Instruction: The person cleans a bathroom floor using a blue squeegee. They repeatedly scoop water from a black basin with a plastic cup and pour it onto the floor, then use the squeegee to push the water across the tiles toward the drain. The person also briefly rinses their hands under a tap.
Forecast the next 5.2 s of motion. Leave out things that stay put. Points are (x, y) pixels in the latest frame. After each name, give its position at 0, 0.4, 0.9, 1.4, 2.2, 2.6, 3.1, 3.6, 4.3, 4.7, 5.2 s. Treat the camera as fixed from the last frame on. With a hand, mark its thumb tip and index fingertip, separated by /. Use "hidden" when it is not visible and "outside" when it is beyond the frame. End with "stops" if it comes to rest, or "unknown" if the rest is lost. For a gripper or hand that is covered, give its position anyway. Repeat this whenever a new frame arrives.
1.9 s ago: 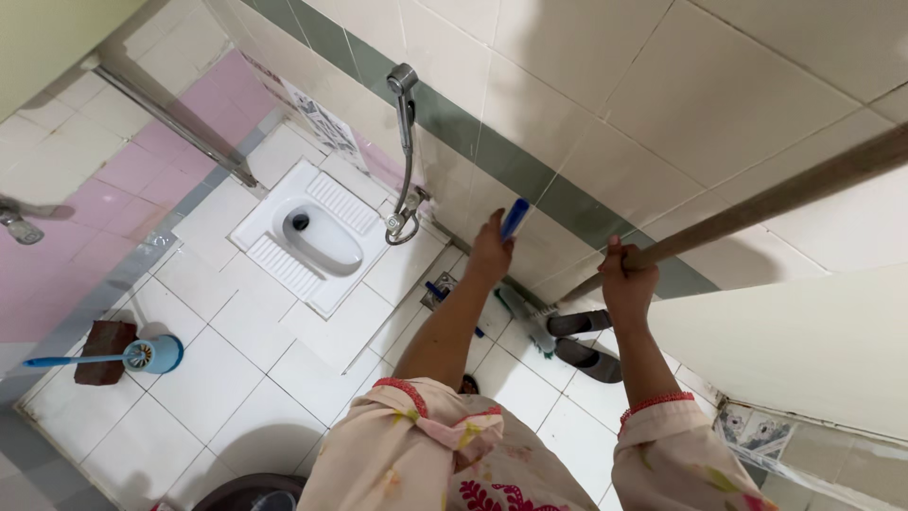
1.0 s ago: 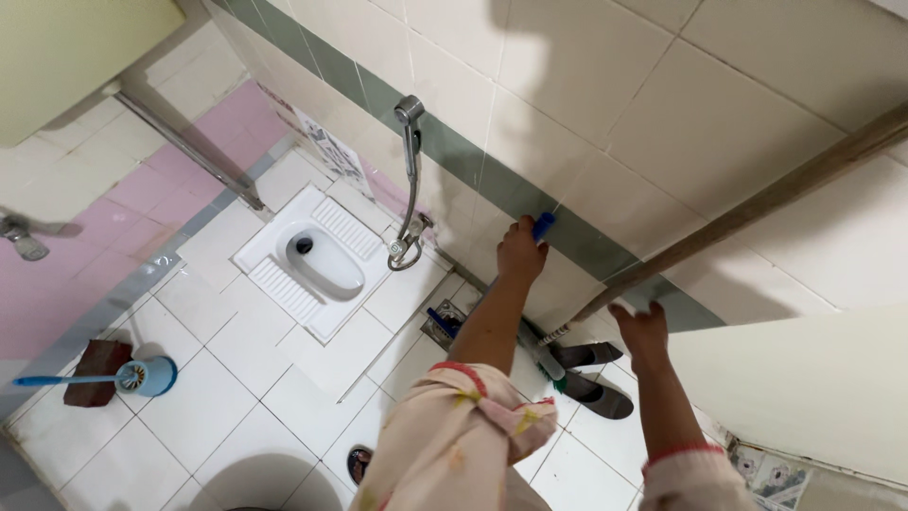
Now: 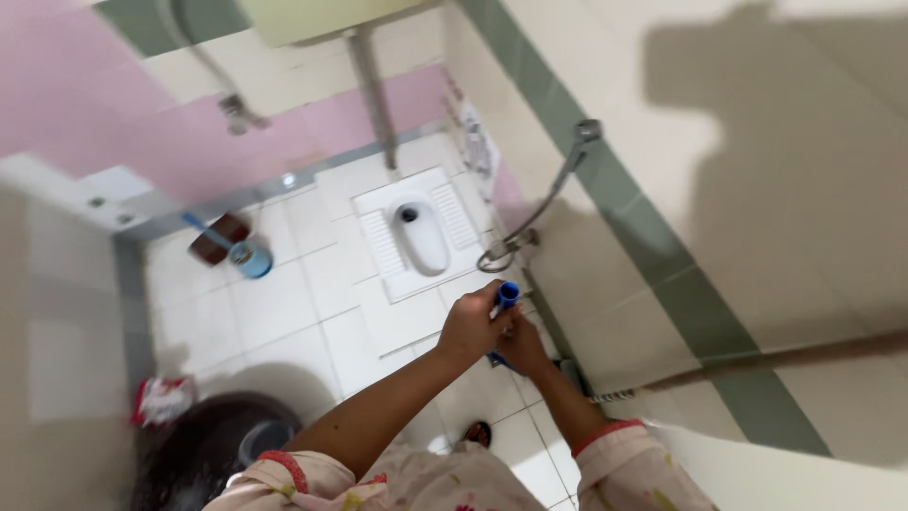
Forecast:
blue floor squeegee: (502, 315) (429, 307) (334, 238) (311, 159) (299, 152) (303, 174) (312, 163) (311, 180) (385, 127) (355, 159) (295, 176)
left hand: (518, 307)/(509, 294) (455, 312)/(450, 296) (370, 254)/(364, 254) (329, 168)/(322, 152) (333, 152)/(330, 156) (340, 171)/(338, 176) (321, 157)/(317, 160) (329, 177)/(328, 182) (384, 129)/(382, 121) (332, 172)/(332, 169) (277, 191)/(277, 189)
right hand: (494, 332)/(499, 317) (440, 320)/(442, 302) (358, 257)/(356, 260) (335, 168)/(324, 170) (326, 157)/(312, 163) (339, 167)/(319, 181) (330, 190)/(328, 179) (322, 195)/(326, 204) (405, 140)/(399, 141) (354, 189)/(359, 187) (290, 212)/(290, 207)

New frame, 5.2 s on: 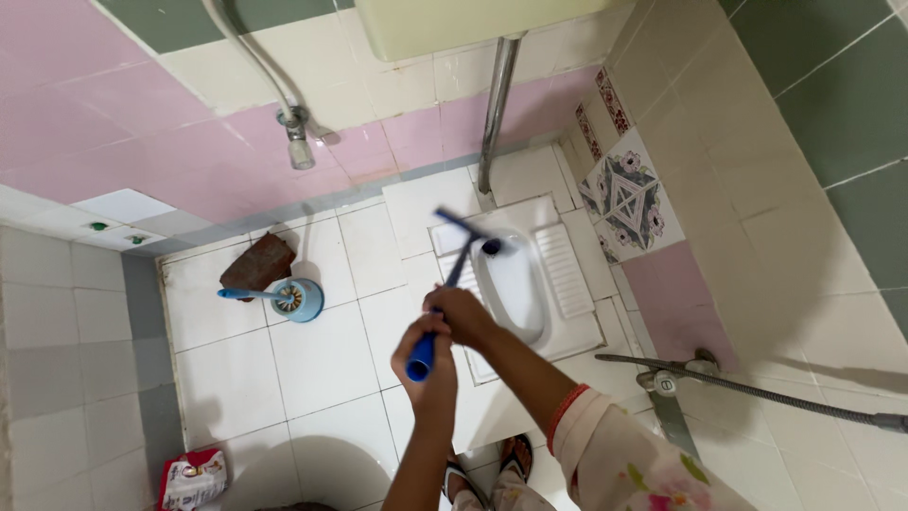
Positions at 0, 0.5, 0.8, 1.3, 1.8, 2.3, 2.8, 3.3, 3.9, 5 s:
blue floor squeegee: (450, 285) (421, 338) (425, 363) (455, 462) outside (676, 448) (615, 425) outside (467, 469) (597, 385)
left hand: (444, 334)/(448, 334) (428, 402)/(428, 391) (442, 426)/(442, 421) outside outside outside (609, 475)/(611, 476) outside outside (586, 433)/(593, 435)
right hand: (430, 320)/(429, 313) (425, 364)/(411, 359) (412, 388)/(429, 389) (433, 467)/(448, 467) outside (636, 438)/(642, 442) (562, 419)/(573, 428) outside (435, 466)/(448, 466) (560, 374)/(570, 375)

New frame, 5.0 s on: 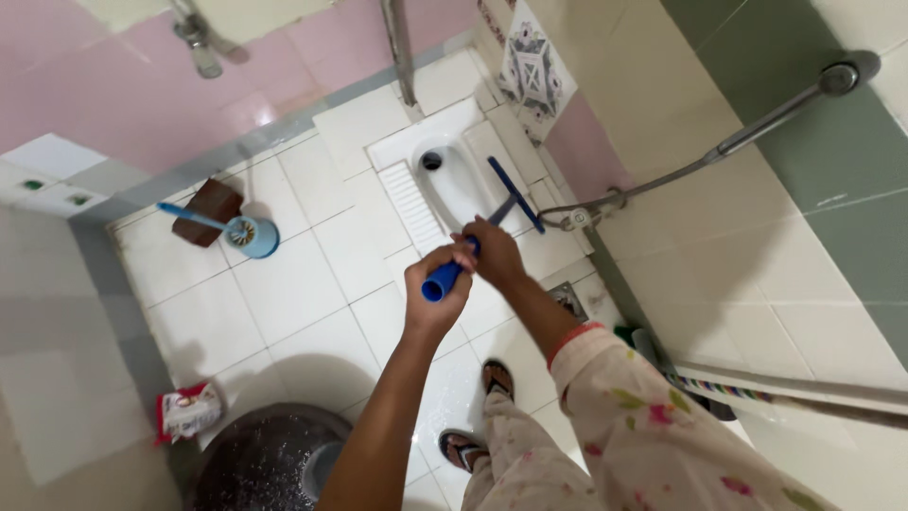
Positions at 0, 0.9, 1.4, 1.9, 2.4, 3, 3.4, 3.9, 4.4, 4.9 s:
blue floor squeegee: (480, 237) (510, 229) (472, 327) (384, 390) (283, 420) (174, 424) (136, 413) (96, 439) outside outside
left hand: (464, 270)/(467, 268) (510, 266)/(510, 266) (449, 384)/(447, 381) (356, 470)/(353, 460) outside/(175, 496) (32, 490)/(2, 494) outside outside outside outside
right hand: (456, 243)/(466, 242) (483, 242)/(495, 248) (440, 347)/(448, 346) (367, 394)/(370, 383) (261, 443)/(251, 444) (118, 438)/(100, 433) (38, 465)/(8, 453) outside outside outside

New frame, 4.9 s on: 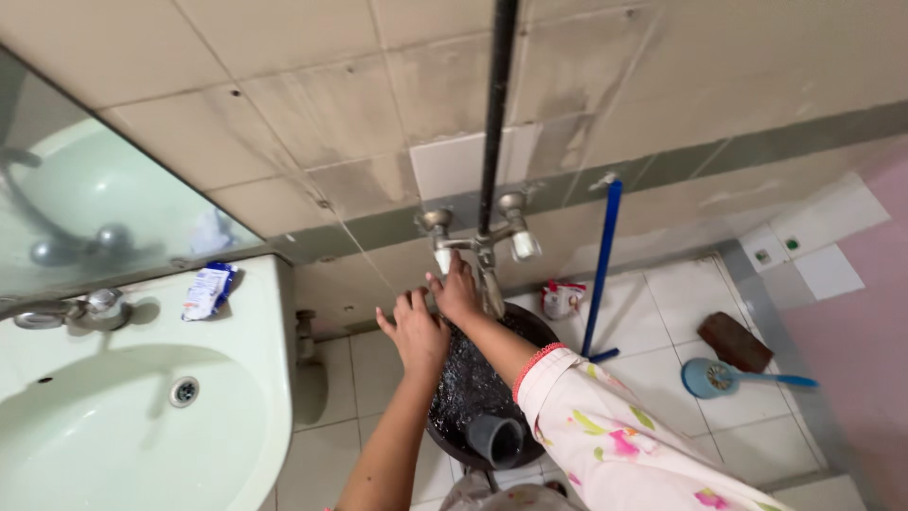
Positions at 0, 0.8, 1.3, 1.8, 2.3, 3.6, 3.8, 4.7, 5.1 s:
left hand: (436, 317)/(421, 292) (420, 336)/(412, 311) (415, 347)/(412, 319) (415, 353)/(416, 324) (412, 327)/(419, 300) (415, 300)/(428, 290) (416, 285)/(428, 277) (418, 282)/(437, 244) (423, 285)/(439, 246)
right hand: (429, 275)/(456, 247) (487, 246)/(475, 259) (435, 253)/(471, 223) (435, 254)/(473, 232) (456, 260)/(474, 251) (439, 278)/(448, 270) (441, 267)/(454, 262) (458, 264)/(461, 264) (444, 270)/(446, 265)

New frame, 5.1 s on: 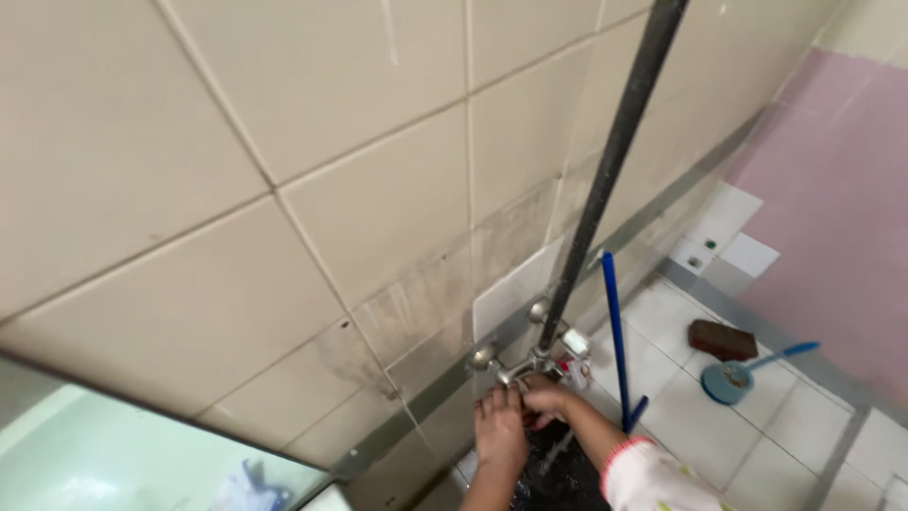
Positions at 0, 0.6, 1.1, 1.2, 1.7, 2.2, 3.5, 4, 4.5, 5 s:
left hand: (516, 427)/(508, 381) (521, 419)/(513, 377) (522, 420)/(521, 380) (523, 419)/(522, 377) (529, 423)/(524, 382) (526, 421)/(521, 376) (557, 465)/(559, 424) (564, 491)/(565, 456) stops
right hand: (514, 401)/(510, 395) (509, 394)/(505, 385) (523, 387)/(517, 378) (522, 390)/(511, 379) (536, 388)/(530, 375) (545, 393)/(551, 378) (599, 384)/(593, 395) (600, 380)/(594, 383) (571, 350)/(572, 350) (570, 344)/(574, 357)

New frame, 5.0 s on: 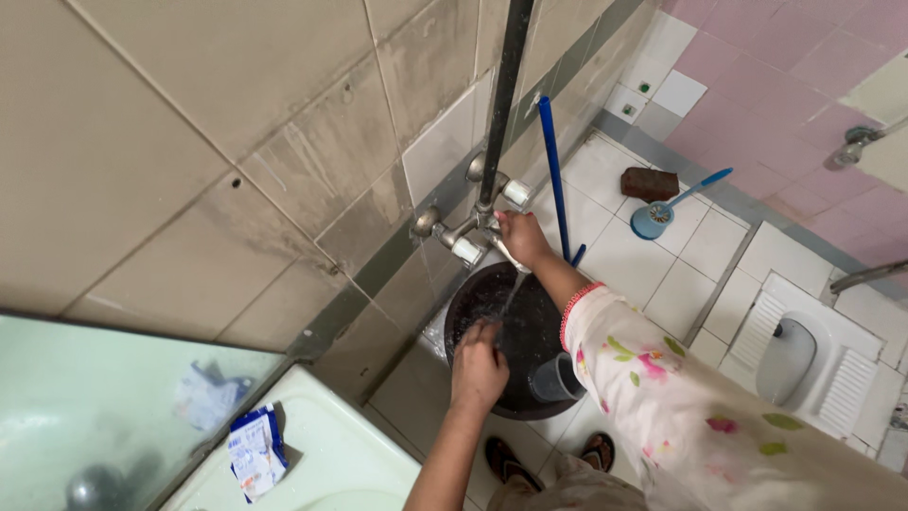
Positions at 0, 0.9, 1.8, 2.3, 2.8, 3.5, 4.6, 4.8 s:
left hand: (494, 354)/(496, 321) (496, 352)/(499, 324) (494, 355)/(497, 326) (484, 365)/(486, 337) (490, 361)/(491, 334) (487, 350)/(489, 325) (495, 346)/(495, 321) (505, 338)/(508, 312)
right hand: (496, 211)/(502, 225) (489, 229)/(492, 230) (498, 251)/(495, 250) (486, 229)/(496, 219) (484, 235)/(496, 226) (489, 247)/(497, 210) (523, 224)/(512, 202) (506, 216)/(507, 181)

